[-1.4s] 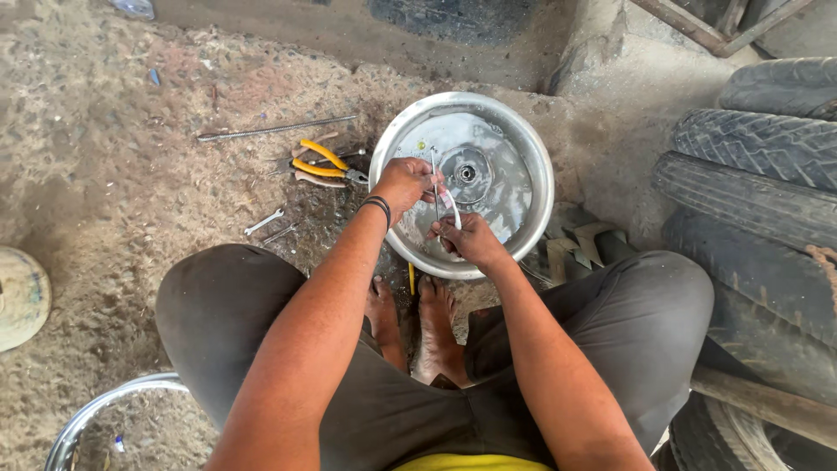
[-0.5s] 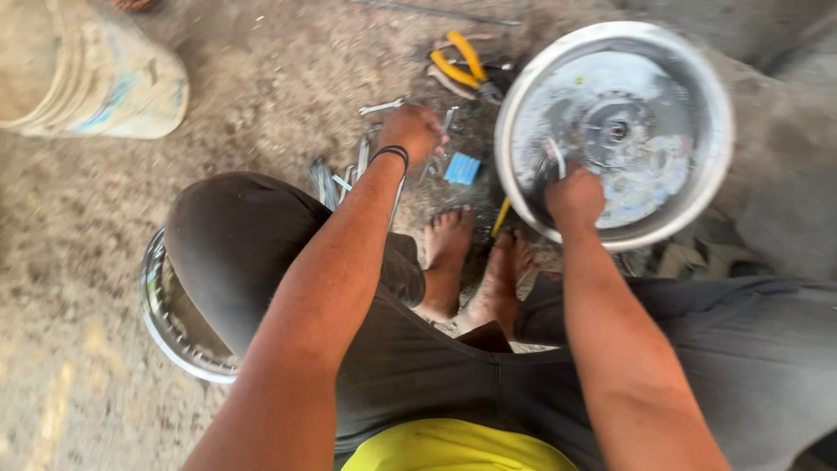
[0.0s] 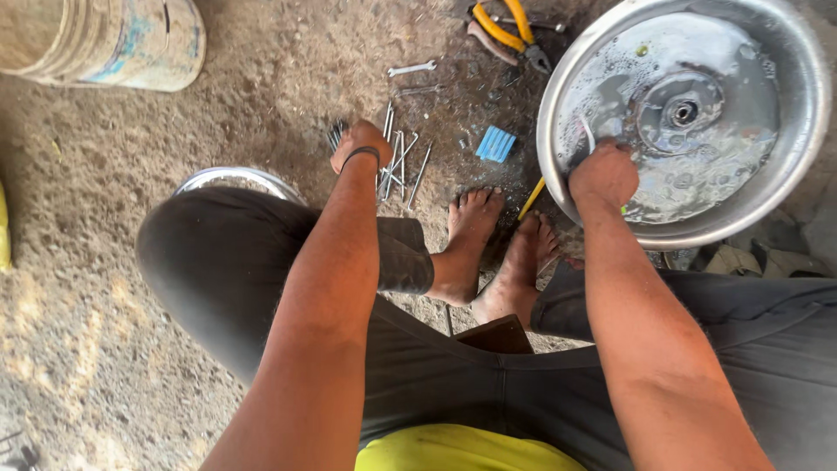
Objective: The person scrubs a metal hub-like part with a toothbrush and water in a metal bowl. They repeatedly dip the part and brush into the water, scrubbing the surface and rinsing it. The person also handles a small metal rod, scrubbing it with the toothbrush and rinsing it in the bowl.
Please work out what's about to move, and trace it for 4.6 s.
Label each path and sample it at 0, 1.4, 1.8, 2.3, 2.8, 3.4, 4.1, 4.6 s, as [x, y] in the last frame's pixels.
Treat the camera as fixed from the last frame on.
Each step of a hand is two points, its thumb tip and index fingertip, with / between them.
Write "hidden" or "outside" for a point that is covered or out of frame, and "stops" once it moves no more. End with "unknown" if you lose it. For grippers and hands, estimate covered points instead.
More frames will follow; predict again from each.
white and green toothbrush: [590, 139] [698, 100] hidden hidden hidden [702, 103] [774, 109] [734, 110]
thin metal spoke: [339, 137] outside outside outside [720, 11] [705, 83] [692, 91] [702, 86]
left hand: [377, 148]/[367, 136] [658, 22]/[654, 37] outside outside [653, 44]/[678, 47] [651, 90]/[674, 84] [652, 91]/[699, 66] [661, 94]/[709, 64]
right hand: [603, 150]/[603, 153] [675, 121]/[652, 126] [513, 180]/[512, 175] [488, 173]/[486, 162] [630, 191]/[617, 156] [727, 124]/[742, 111] [765, 124]/[778, 115] [744, 131]/[758, 115]

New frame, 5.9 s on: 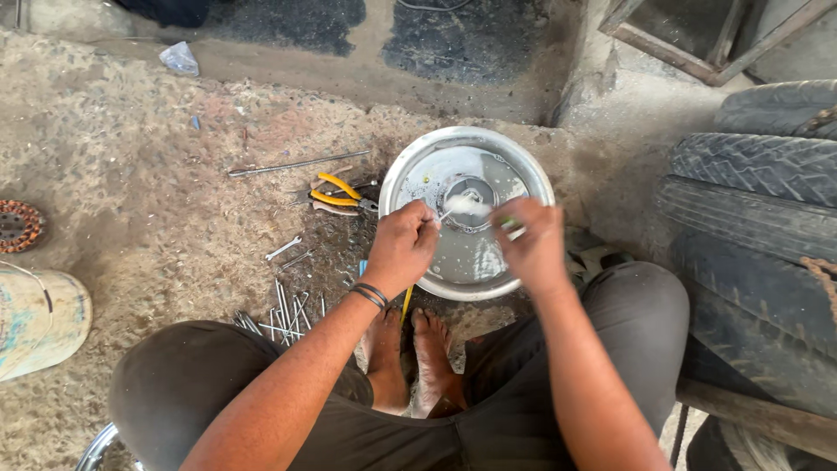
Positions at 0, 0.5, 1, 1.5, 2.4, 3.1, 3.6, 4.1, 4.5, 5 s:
white and green toothbrush: [487, 213] [466, 220] [462, 222] [467, 222] [485, 216] [458, 224] [476, 216] [482, 213] [466, 223] [465, 219]
right hand: [498, 219]/[499, 217] [487, 220]/[484, 221] [482, 223]/[480, 226] [484, 228]/[483, 226] [497, 218]/[497, 216] [479, 236]/[478, 231] [481, 230]/[482, 230] [488, 227]/[488, 227] stops

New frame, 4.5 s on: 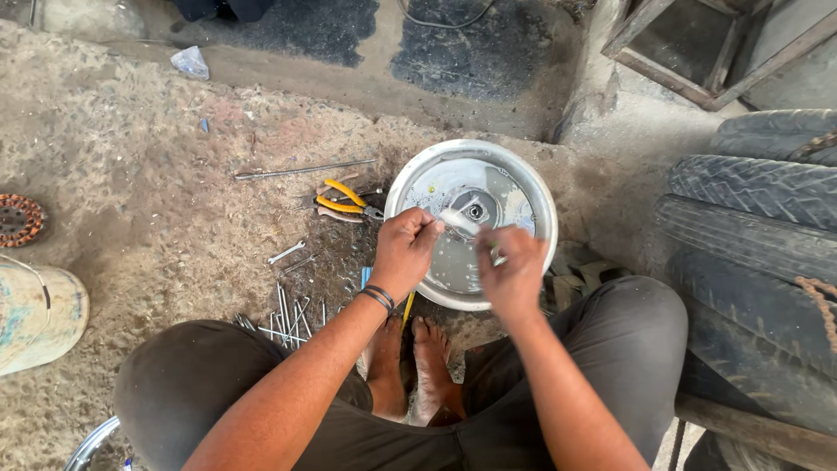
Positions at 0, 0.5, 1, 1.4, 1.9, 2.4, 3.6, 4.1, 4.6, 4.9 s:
white and green toothbrush: [471, 229] [470, 225] [487, 217] [512, 210] [485, 218] [493, 215] [499, 200] [486, 219] [474, 228] [479, 228]
thin metal spoke: [449, 213] [450, 208] [453, 213] [460, 208] [455, 213] [454, 213] [454, 212] [447, 217] [466, 209] [465, 205]
left hand: [440, 223]/[430, 237] [439, 218]/[443, 236] [442, 218]/[445, 238] [444, 224]/[444, 242] [445, 223]/[445, 240] [443, 226]/[443, 241] [444, 230]/[444, 239] [441, 233]/[434, 238] [447, 222]/[452, 235] [446, 221]/[453, 238]
right hand: [489, 235]/[488, 235] [489, 229]/[491, 229] [486, 231]/[486, 233] [509, 214]/[519, 216] [484, 230]/[489, 233] [488, 228]/[489, 235] [501, 217]/[496, 214] [487, 232]/[488, 217] [487, 237]/[490, 237] [486, 238]/[482, 233]

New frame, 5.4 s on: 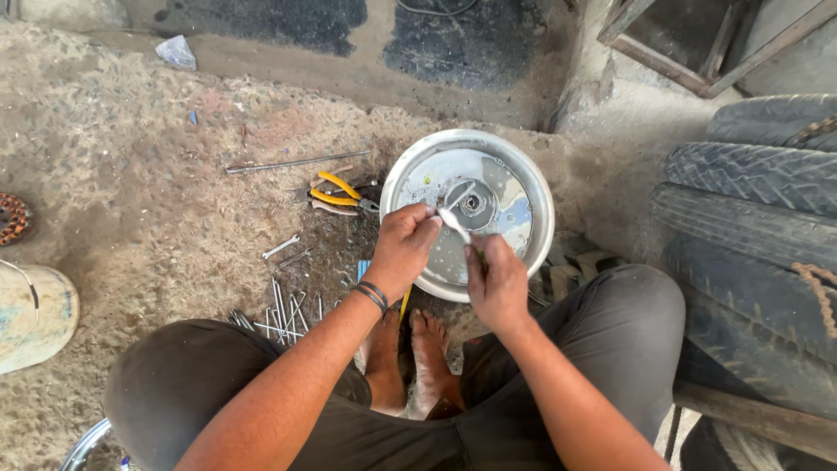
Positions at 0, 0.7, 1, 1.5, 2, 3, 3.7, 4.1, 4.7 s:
white and green toothbrush: [463, 234] [471, 231] [461, 234] [458, 235] [463, 232] [475, 231] [509, 217] [497, 220] [495, 213]
right hand: [478, 244]/[481, 241] [477, 246]/[482, 246] [483, 246]/[481, 244] [477, 242]/[473, 241] [478, 245]/[480, 242] [487, 237]/[488, 235] [513, 243]/[509, 238] [495, 232]/[501, 234] [492, 247]/[491, 243]

